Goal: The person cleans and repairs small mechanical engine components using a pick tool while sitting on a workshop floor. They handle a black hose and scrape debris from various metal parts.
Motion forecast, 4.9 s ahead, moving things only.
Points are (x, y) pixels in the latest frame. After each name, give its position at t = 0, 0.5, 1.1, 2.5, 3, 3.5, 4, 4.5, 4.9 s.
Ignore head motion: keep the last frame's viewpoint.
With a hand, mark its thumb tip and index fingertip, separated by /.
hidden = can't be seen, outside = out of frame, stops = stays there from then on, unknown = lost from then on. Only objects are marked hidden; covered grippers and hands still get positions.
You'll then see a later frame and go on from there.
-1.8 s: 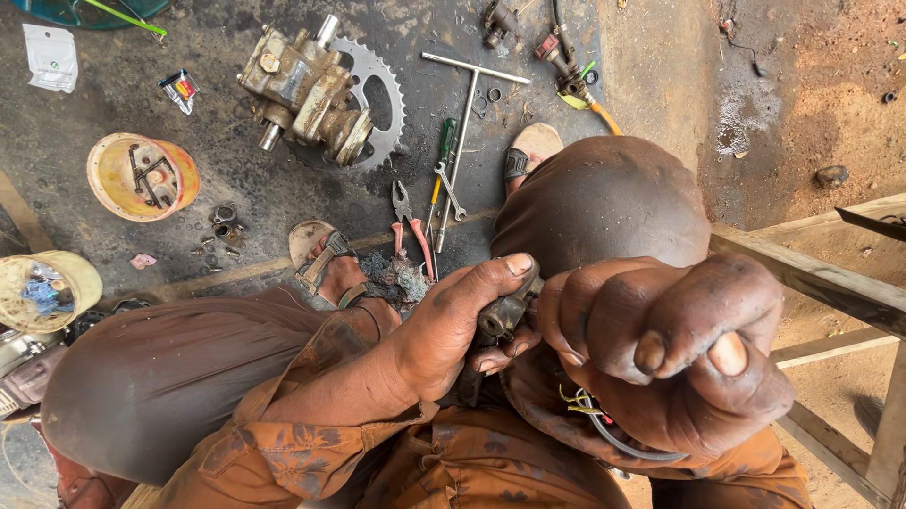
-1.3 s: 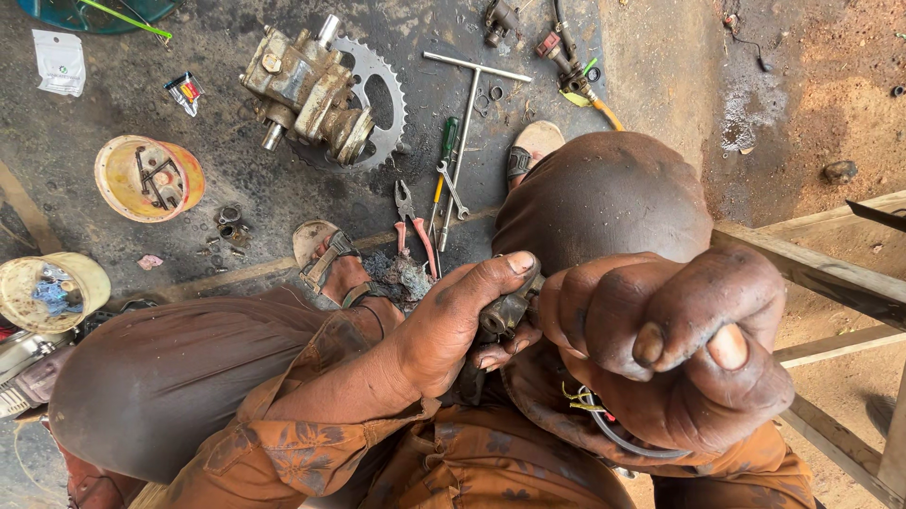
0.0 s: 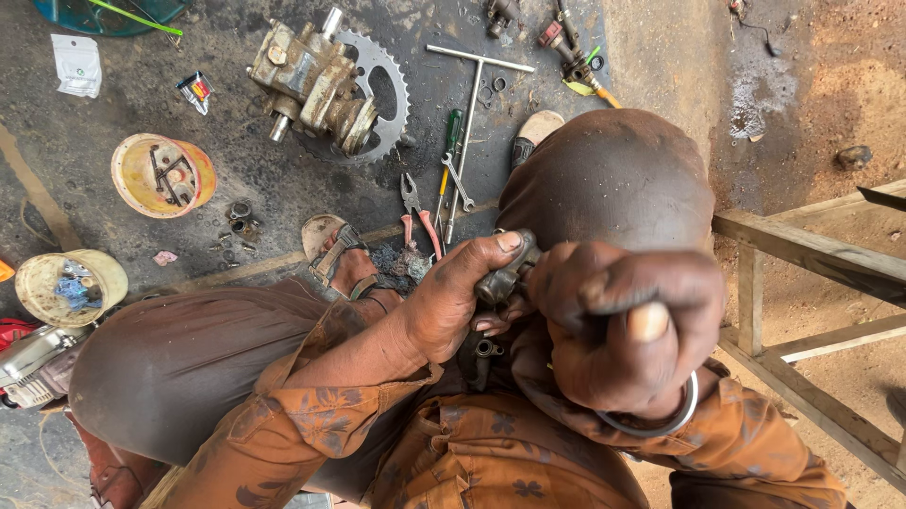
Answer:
black hose with metal end fittings: (493, 291) (491, 294) (491, 290) (484, 297) (481, 305) (468, 308) (465, 323) (461, 321) (451, 320)
thin pick tool with green handle: hidden hidden hidden (618, 317) (571, 312) (541, 309) (534, 310) hidden hidden
left hand: (508, 236)/(530, 281) (507, 244)/(525, 288) (505, 240)/(531, 290) (505, 247)/(524, 294) (501, 254)/(519, 297) (495, 253)/(504, 289) (491, 264)/(508, 308) (491, 263)/(514, 252) (486, 243)/(512, 250)
right hand: (656, 296)/(616, 278) (674, 218)/(630, 229) (707, 334)/(652, 301) (568, 327)/(562, 289) (626, 361)/(560, 298) (597, 338)/(536, 315) (589, 358)/(539, 328) (592, 361)/(534, 316) (563, 354)/(521, 315)

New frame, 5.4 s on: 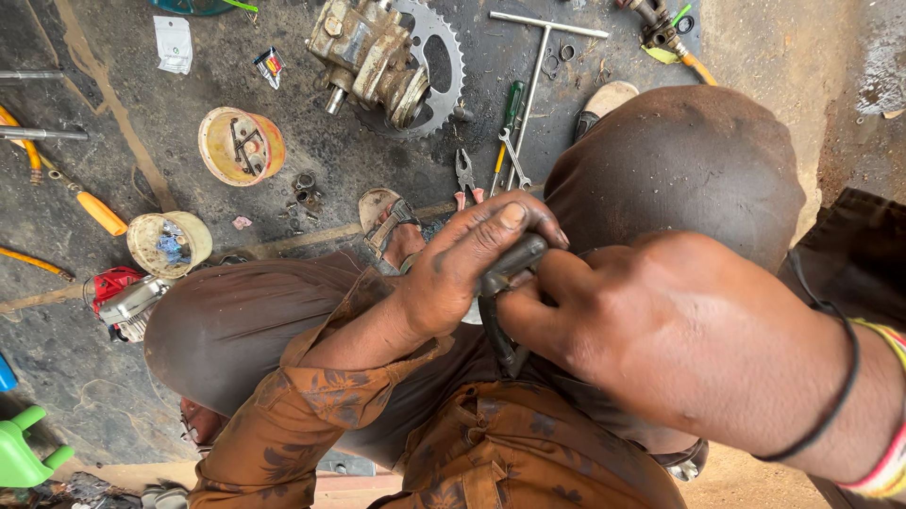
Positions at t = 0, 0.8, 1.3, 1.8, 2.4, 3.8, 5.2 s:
black hose with metal end fittings: (488, 304) (474, 260) (461, 262) (471, 275) (473, 272) (440, 245) (445, 230)
thin pick tool with green handle: hidden hidden (514, 292) (525, 282) (521, 268) (460, 275) (762, 235)
left hand: (512, 211)/(552, 242) (457, 191)/(513, 229) (427, 178)/(501, 202) (434, 171)/(489, 186) (447, 162)/(485, 166) (406, 175)/(454, 189) (413, 160)/(462, 180)
right hand: (594, 341)/(544, 310) (510, 328)/(515, 296) (501, 309)/(492, 281) (546, 308)/(536, 286) (549, 300)/(541, 266) (496, 313)/(475, 281) (762, 268)/(737, 223)

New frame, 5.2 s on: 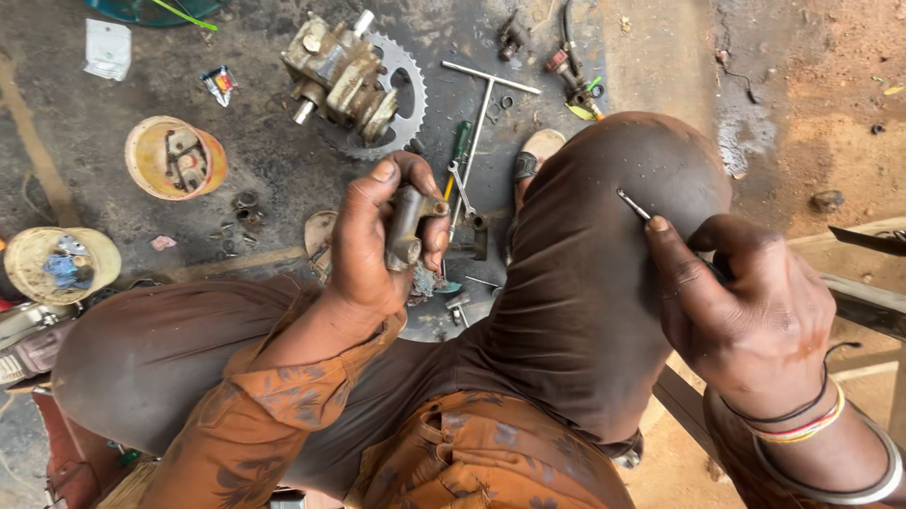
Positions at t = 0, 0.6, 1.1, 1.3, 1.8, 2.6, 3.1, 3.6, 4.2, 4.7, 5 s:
black hose with metal end fittings: (408, 235) (428, 253) (435, 263) (440, 264) (438, 275) (439, 265) (433, 258) (437, 255) (423, 243) (448, 189) (440, 222)
thin pick tool with green handle: (665, 230) (552, 316) (498, 281) (507, 269) (471, 265) (487, 259) (497, 255) (492, 267) (667, 247) (713, 279) (814, 239)
left hand: (382, 167)/(424, 189) (416, 178)/(458, 210) (434, 174)/(471, 219) (441, 170)/(476, 216) (442, 167)/(477, 223) (429, 160)/(484, 229) (416, 156)/(472, 220) (408, 154)/(471, 213) (394, 146)/(453, 203) (461, 228)/(450, 119) (444, 246)/(432, 115)
right hand: (666, 259)/(650, 220) (583, 341)/(562, 298) (548, 334)/(511, 272) (543, 325)/(501, 270) (533, 312)/(478, 263) (505, 307)/(469, 273) (487, 284)/(474, 259) (529, 313)/(527, 277) (683, 280)/(666, 254) (729, 294)/(736, 277) (763, 280)/(758, 275)

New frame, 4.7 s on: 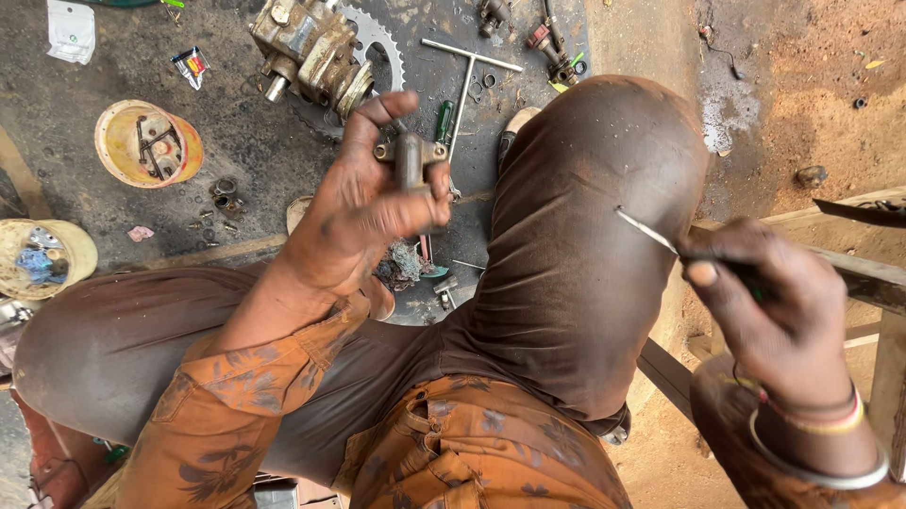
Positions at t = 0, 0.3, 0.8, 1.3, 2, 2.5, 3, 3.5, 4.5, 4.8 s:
black hose with metal end fittings: (412, 170) (402, 203) (400, 284) (358, 296) (389, 200) (423, 140) (407, 152) (415, 148) (452, 206) outside
thin pick tool with green handle: (685, 256) (784, 213) (575, 224) (458, 184) (418, 199) (449, 140) (426, 143) (433, 143) (486, 110) (496, 215)
left hand: (424, 209)/(413, 97) (405, 228)/(390, 91) (300, 132)/(389, 110) (304, 129)/(398, 137) (373, 107)/(290, 78) outside (140, 446)/(165, 393) (139, 443)/(145, 416) (327, 167)/(356, 171) (208, 106)/(301, 117)
right hand: (701, 270)/(708, 253) (735, 256)/(730, 251) (593, 231)/(602, 209) (465, 198)/(450, 158) (394, 211)/(389, 180) (433, 144)/(426, 149) (405, 162)/(411, 150) (418, 142)/(428, 135) (449, 145)/(443, 126) (471, 206)/(454, 170)

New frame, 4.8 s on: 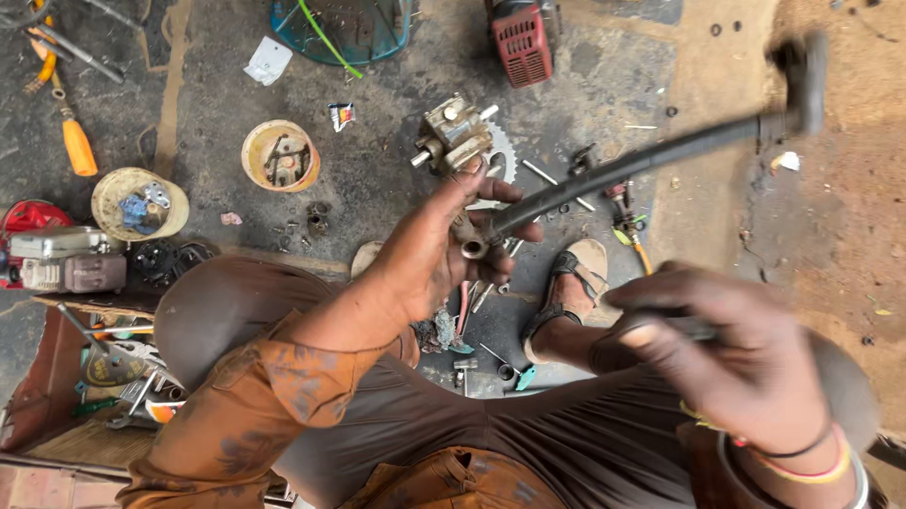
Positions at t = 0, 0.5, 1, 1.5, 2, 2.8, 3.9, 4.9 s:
black hose with metal end fittings: (637, 161) (472, 86) (486, 89) (494, 95) (505, 95) (463, 90) (480, 103) (634, 265)
thin pick tool with green handle: (660, 322) (565, 277) (541, 265) (530, 251) (547, 262) (579, 252) (590, 309) (708, 258)
left hand: (472, 173)/(511, 200) (418, 161)/(457, 146) (465, 189)/(481, 165) (470, 194)/(487, 169) (471, 197)/(486, 171) (401, 181)/(434, 165) (367, 196)/(409, 206) (465, 209)/(561, 264)
right hand: (645, 310)/(638, 284) (576, 294)/(557, 258) (558, 282)/(553, 256) (547, 283)/(537, 248) (543, 275)/(540, 261) (589, 284)/(589, 254) (615, 333)/(610, 293) (677, 262)/(664, 243)

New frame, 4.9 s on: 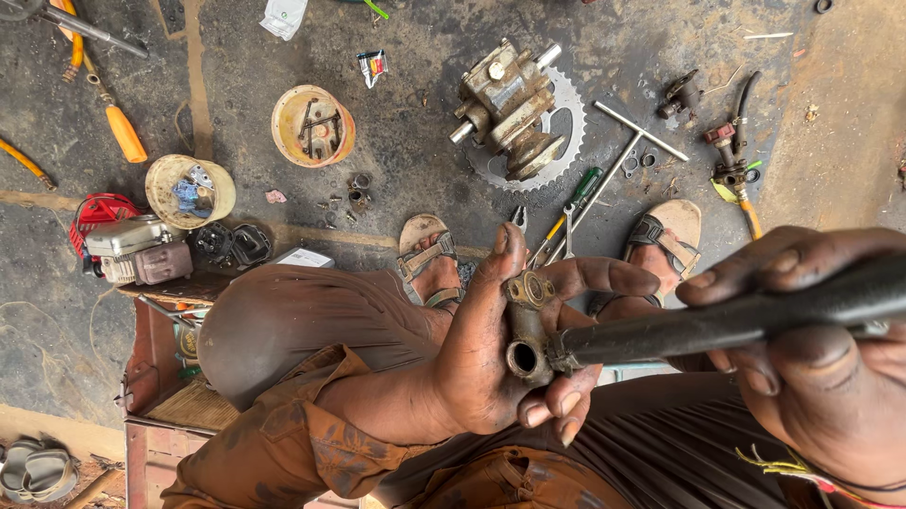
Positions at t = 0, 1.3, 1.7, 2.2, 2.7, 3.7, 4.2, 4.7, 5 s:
black hose with metal end fittings: (736, 321) (423, 95) (558, 88) (758, 91) (767, 217) (757, 262) (740, 191) (649, 139) (560, 109)
thin pick tool with green handle: (866, 328) (638, 364) (617, 376) (611, 328) (604, 320) (595, 322) (583, 325) (567, 322) (563, 321)
left hand: (497, 222)/(625, 298) (434, 296)/(511, 221) (451, 293)/(504, 259) (499, 269)/(542, 226) (531, 276)/(570, 249) (519, 255)/(567, 262) (494, 238)/(539, 251) (472, 224)/(520, 239) (461, 218)/(514, 235)
right hand: (810, 333)/(787, 285) (660, 378)/(660, 345) (632, 394)/(660, 376) (636, 361)/(625, 325) (631, 368)/(609, 322) (637, 366)/(583, 322) (605, 364)/(551, 317) (571, 350)/(536, 317) (560, 350)/(530, 317)

